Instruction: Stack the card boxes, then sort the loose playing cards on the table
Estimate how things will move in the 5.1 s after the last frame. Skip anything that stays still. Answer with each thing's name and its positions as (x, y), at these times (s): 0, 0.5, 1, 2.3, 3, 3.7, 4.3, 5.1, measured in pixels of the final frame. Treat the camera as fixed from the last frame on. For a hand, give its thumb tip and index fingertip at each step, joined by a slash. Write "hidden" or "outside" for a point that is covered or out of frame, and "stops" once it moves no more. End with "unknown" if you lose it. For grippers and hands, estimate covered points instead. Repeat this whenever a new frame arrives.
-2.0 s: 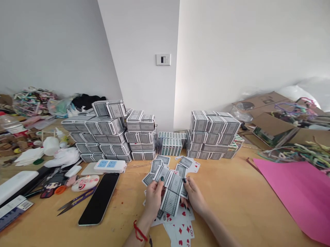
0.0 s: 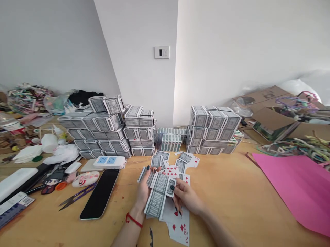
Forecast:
interlocked folded playing cards (partial box): (158, 191) (160, 193) (160, 192) (164, 174) (164, 172) (169, 179) (164, 175) (169, 177)
right hand: (172, 186)/(174, 190) (172, 188)/(174, 190) (172, 188)/(174, 189) (184, 181)/(178, 175) (176, 181)/(175, 182) (177, 178)/(176, 182) stops

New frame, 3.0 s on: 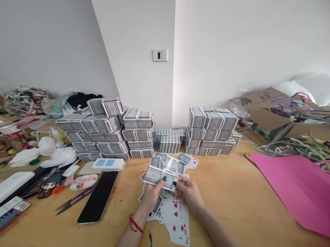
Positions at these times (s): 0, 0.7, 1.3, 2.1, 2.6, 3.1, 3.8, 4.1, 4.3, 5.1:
interlocked folded playing cards (partial box): (163, 174) (168, 181) (163, 177) (168, 179) (162, 175) (165, 177) (161, 176) (161, 176) (161, 175) (152, 170)
left hand: (164, 180)/(163, 169) (171, 186)/(172, 185) (157, 176)/(159, 171) unknown
right hand: (176, 182)/(175, 184) (176, 180)/(176, 184) (176, 181)/(176, 188) (176, 180)/(177, 186) (177, 183)/(174, 186) (174, 182)/(172, 190) (168, 189)/(168, 198) (167, 191)/(168, 202) (167, 191)/(171, 202) (178, 182)/(175, 181)

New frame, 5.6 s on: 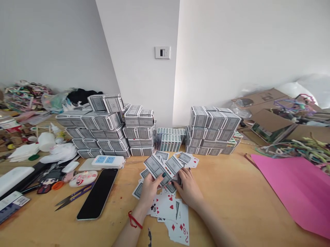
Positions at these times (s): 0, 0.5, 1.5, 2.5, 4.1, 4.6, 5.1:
interlocked folded playing cards (partial box): (162, 169) (164, 170) (172, 179) (156, 170) (161, 174) (165, 174) (166, 176)
red diamonds playing card: (178, 174) (184, 176) (187, 164) (181, 169) (179, 181) (181, 182) (182, 182)
left hand: (164, 175)/(164, 171) (163, 174)/(163, 174) (170, 181)/(172, 171) (157, 174)/(156, 168) (161, 177)/(160, 169) (165, 178)/(161, 169) (167, 180)/(163, 171)
right hand: (176, 182)/(174, 172) (181, 177)/(180, 170) (190, 171)/(187, 174) (188, 171)/(187, 170) (181, 178)/(179, 179) (180, 176)/(181, 181) (177, 177)/(179, 180)

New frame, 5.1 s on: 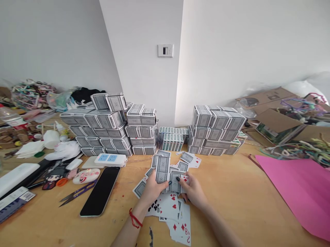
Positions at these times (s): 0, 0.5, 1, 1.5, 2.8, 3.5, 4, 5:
right hand: (179, 177)/(181, 179) (180, 177)/(182, 182) (180, 177)/(182, 181) (180, 178)/(181, 180) (181, 177)/(178, 181) (186, 176)/(183, 175) (185, 176)/(182, 175) (183, 176)/(177, 173)

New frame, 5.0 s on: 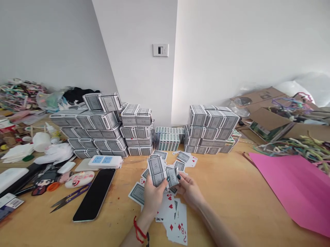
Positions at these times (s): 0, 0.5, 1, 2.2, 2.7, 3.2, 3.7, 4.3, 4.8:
interlocked folded playing cards (partial box): (163, 174) (167, 176) (165, 175) (151, 166) (153, 169) (154, 170) (156, 170) stops
black spades playing card: hidden hidden hidden (177, 176) (179, 178) (184, 174) (183, 173) (179, 175) (178, 178)
left hand: (166, 178)/(161, 170) (171, 181)/(166, 171) (169, 179)/(164, 173) (151, 170)/(152, 167) (154, 171)/(151, 164) (151, 173)/(151, 171) (153, 172)/(152, 170) (155, 172)/(154, 169) (155, 171)/(154, 167)
right hand: (179, 176)/(173, 173) (183, 172)/(174, 173) (182, 173)/(176, 177) (177, 181)/(179, 168) (183, 172)/(185, 177) (187, 170)/(189, 172) (185, 170)/(178, 169) (177, 177)/(180, 175) (181, 174)/(178, 172)

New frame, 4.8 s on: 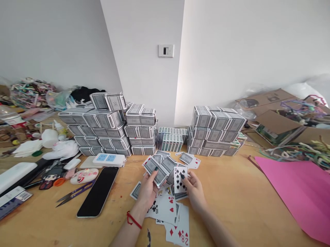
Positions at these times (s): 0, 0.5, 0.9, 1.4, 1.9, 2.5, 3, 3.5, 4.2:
interlocked folded playing cards (partial box): (160, 169) (158, 169) (157, 174) (158, 175) (159, 175) (160, 175) (158, 174) (162, 178) (163, 179)
black spades playing card: (180, 180) (179, 180) (177, 188) (179, 188) (180, 189) (180, 189) (178, 183) (179, 186) (179, 187)
right hand: (184, 176)/(181, 173) (182, 177)/(178, 174) (179, 180)/(174, 180) (180, 180)/(176, 183) (178, 182)/(177, 189) (180, 180)/(178, 185) (180, 179)/(181, 188) stops

